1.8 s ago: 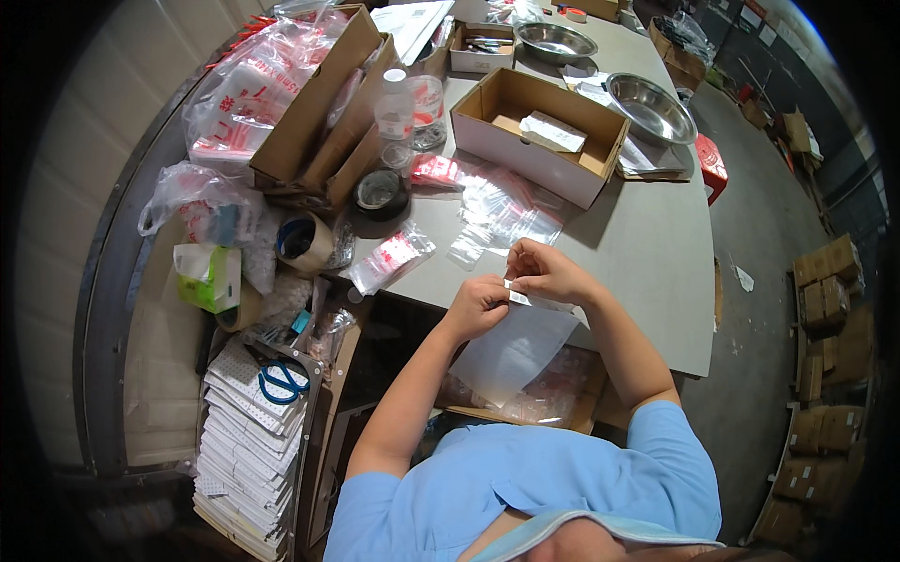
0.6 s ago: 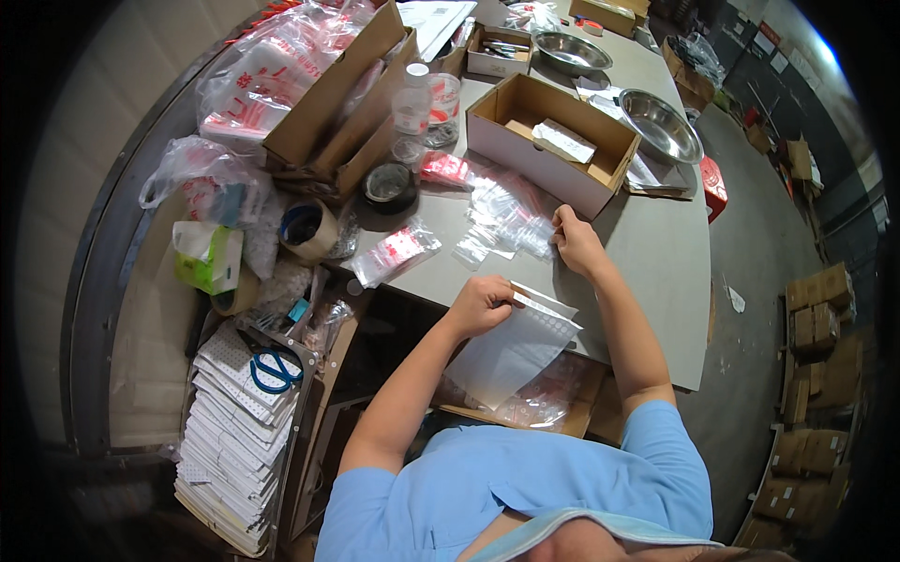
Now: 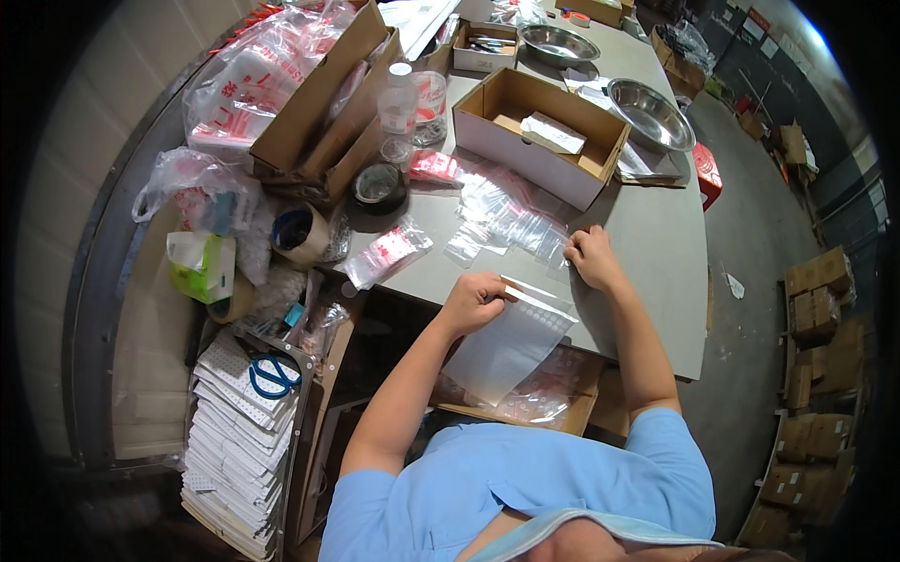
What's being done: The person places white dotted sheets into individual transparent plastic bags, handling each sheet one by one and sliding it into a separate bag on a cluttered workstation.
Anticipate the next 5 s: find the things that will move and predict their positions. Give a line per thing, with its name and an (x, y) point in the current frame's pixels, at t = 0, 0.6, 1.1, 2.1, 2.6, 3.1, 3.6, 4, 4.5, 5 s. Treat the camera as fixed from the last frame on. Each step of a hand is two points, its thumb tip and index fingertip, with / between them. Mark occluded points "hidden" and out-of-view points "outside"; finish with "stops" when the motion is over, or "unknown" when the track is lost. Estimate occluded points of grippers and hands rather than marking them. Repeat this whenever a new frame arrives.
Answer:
white dotted sticker sheet: (509, 341) (433, 324) (465, 331) (522, 333) (522, 329) (530, 316) (510, 334) (510, 344) (511, 349) (506, 326)
small clear zip bag: (555, 247) (537, 362) hidden hidden hidden hidden hidden hidden hidden hidden
left hand: (498, 301)/(516, 296) (433, 261)/(445, 273) (459, 270)/(490, 255) (489, 358)/(492, 321) (486, 345)/(481, 347) (470, 330)/(467, 316) (503, 370)/(510, 355) (506, 371)/(509, 363) (504, 355)/(505, 343) (508, 317)/(507, 307)
right hand: (567, 248)/(574, 248) (551, 364)/(557, 349) (496, 351)/(510, 304) (555, 342)/(554, 309) (559, 316)/(569, 298) (592, 295)/(600, 271) (546, 335)/(550, 299) (544, 341)/(547, 326) (536, 338)/(548, 337) (543, 302)/(543, 293)

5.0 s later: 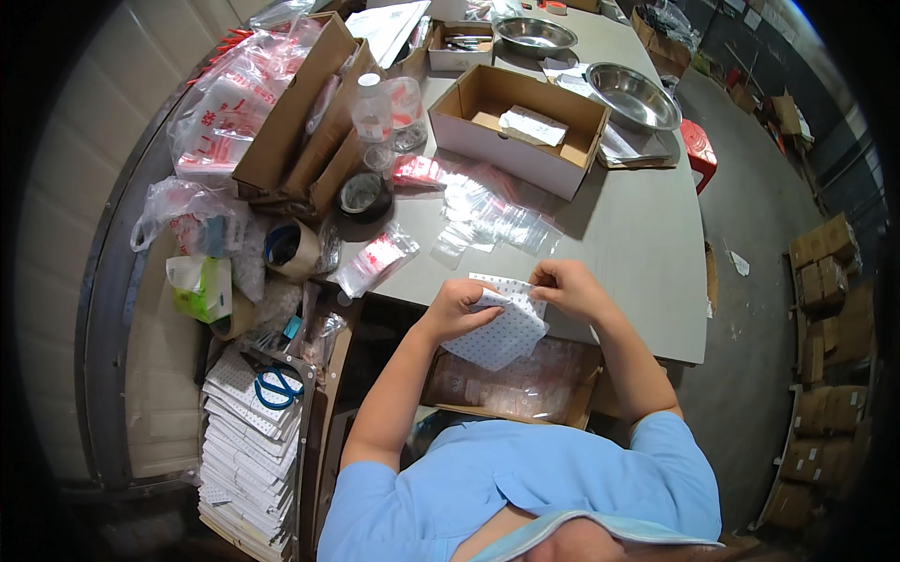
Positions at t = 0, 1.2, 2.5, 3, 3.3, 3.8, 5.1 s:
small clear zip bag: hidden (541, 238) (532, 228) (553, 241) (564, 266) (556, 257) (556, 257)
left hand: (499, 314)/(498, 305) (504, 303)/(479, 302) (495, 297)/(487, 294) (495, 297)/(490, 293) (493, 298)/(496, 291) (492, 297)/(493, 290) (500, 295)/(475, 300)
right hand: (535, 296)/(535, 287) (552, 278)/(549, 264) (548, 224)/(547, 209) (559, 250)/(571, 228) (533, 230)/(541, 228) (526, 299)/(528, 278) (543, 305)/(549, 290)

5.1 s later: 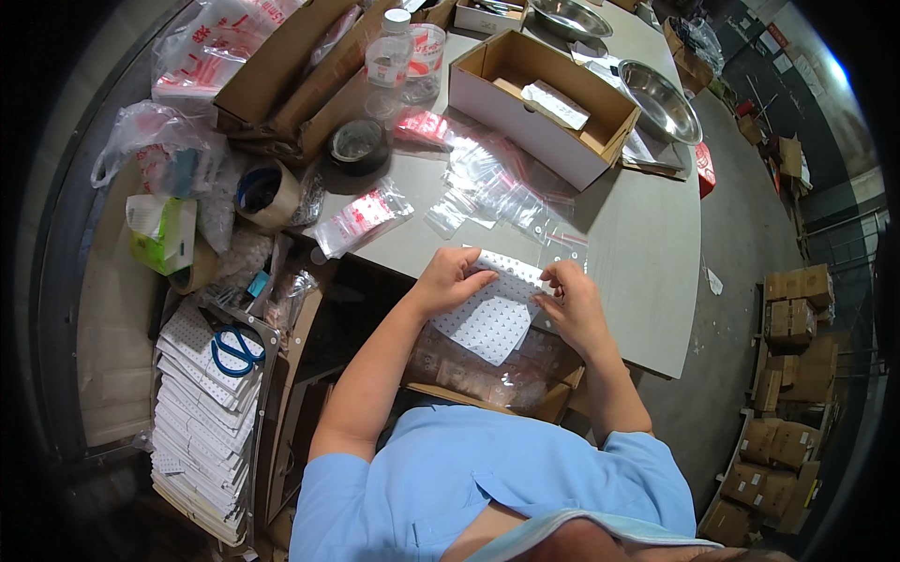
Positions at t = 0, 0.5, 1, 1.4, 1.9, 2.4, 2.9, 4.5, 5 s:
white dotted sticker sheet: (492, 308) (493, 309) (493, 309) (493, 309) (492, 308) (469, 282) (492, 292) (486, 314) (493, 312)
small clear zip bag: (565, 250) (565, 250) (561, 256) (567, 254) (579, 261) (529, 319) hidden hidden hidden
left hand: (494, 277)/(467, 278) (496, 277)/(469, 280) (494, 278)/(466, 278) (495, 279)/(470, 277) (494, 278)/(473, 277) (447, 237)/(458, 228) (475, 255)/(479, 244) (485, 283)/(471, 281) (487, 282)/(470, 281)
right hand: (538, 295)/(547, 281) (561, 292)/(562, 286) (580, 243)/(589, 222) (562, 243)/(569, 226) (555, 229)/(569, 221) (538, 326)/(529, 295) (556, 228)/(554, 203) (519, 291)/(521, 283) (591, 294)/(597, 273)

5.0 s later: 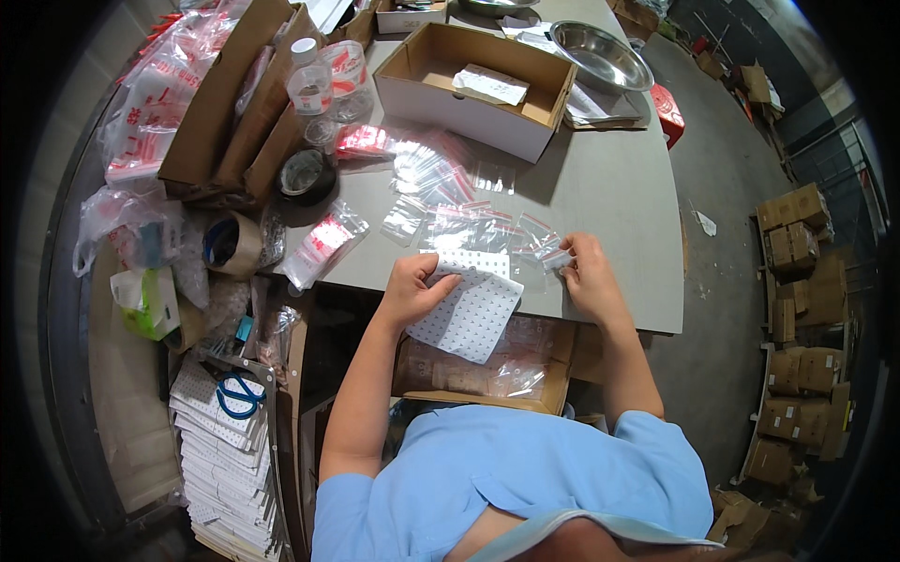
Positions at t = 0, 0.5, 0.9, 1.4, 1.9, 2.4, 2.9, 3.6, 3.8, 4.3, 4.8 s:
small clear zip bag: (557, 260) (553, 259) (563, 262) (576, 267) (576, 267) (576, 267) (571, 270) (573, 273) (573, 273) (560, 285) (546, 297)
small clear zip bag: hidden hidden hidden (554, 245) (554, 245) (554, 245) (554, 245) (546, 249) (556, 248) (541, 260) (530, 284)
left hand: (456, 279)/(440, 281) (454, 279)/(439, 280) (450, 284)/(446, 280) (448, 294)/(453, 285) (452, 293)/(439, 291) (451, 293)/(445, 288) (451, 292)/(449, 286) (446, 292)/(450, 284) (446, 292)/(449, 284) (447, 292)/(451, 284) (436, 284)/(440, 274)
right hand: (568, 266)/(569, 244) (563, 258)/(567, 241) (541, 266)/(548, 260) (480, 264)/(474, 253) (474, 266)/(476, 262) (494, 261)/(499, 256) (581, 273)/(580, 256) (562, 251)/(566, 236) (564, 252)/(577, 234) (540, 276)/(549, 270) (543, 314)/(555, 262)

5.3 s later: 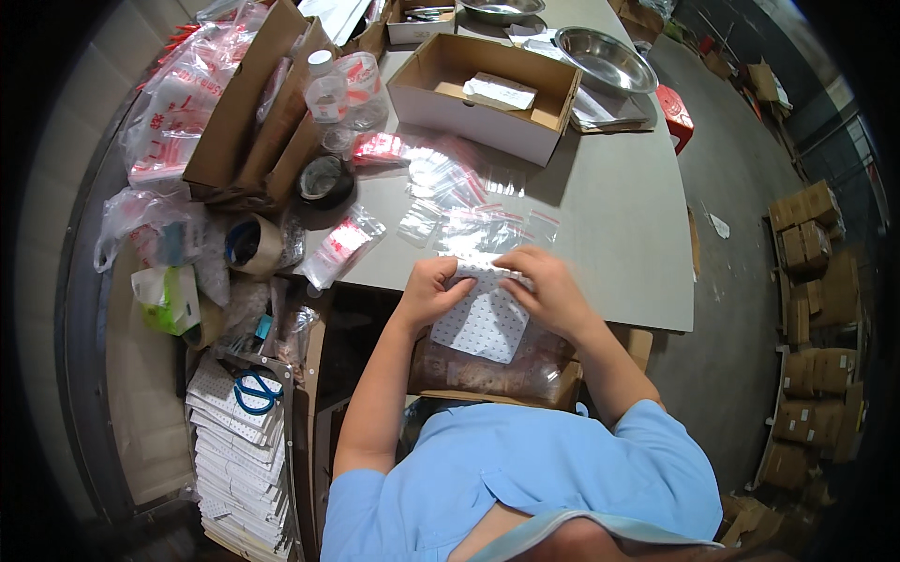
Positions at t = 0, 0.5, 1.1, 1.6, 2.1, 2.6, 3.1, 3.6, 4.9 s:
small clear zip bag: (540, 229) (540, 229) (540, 229) (521, 234) (554, 237) stops
left hand: (471, 283)/(454, 284) (468, 286)/(461, 283) (468, 294)/(470, 286) (472, 293)/(471, 286) (473, 296)/(476, 287) stops
right hand: (507, 282)/(503, 267) (494, 278)/(489, 272) (549, 239)/(544, 218) (516, 233)/(521, 225) (472, 263)/(467, 254) (469, 263)/(469, 256) (470, 264)/(470, 258) (473, 263)/(471, 257) (492, 240)/(493, 233)

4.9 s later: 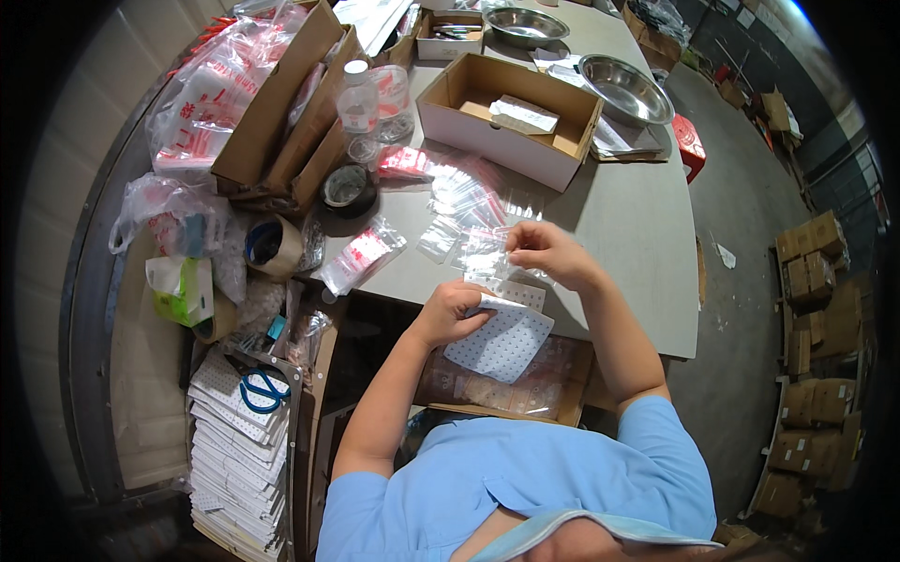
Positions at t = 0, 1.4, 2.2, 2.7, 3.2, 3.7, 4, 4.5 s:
white dotted sticker sheet: (502, 334) (501, 335) (500, 332) (450, 308) (490, 305) (509, 367) (516, 380) (533, 397)
small clear zip bag: (570, 261) (570, 261) (562, 260) (545, 273) hidden hidden hidden hidden
left hand: (488, 317)/(490, 308) (488, 315)/(494, 306) (489, 313)/(490, 305) (431, 277)/(440, 262) (467, 280)/(471, 269) (503, 350)/(501, 344) (510, 367)/(507, 361) (514, 394)/(510, 394)
right hand: (509, 260)/(510, 253) (500, 278)/(503, 268) (542, 242)/(556, 230) (544, 288)/(549, 252) (543, 351)/(546, 317) (507, 348)/(510, 336) (522, 354)/(525, 344) (521, 361)/(525, 347)

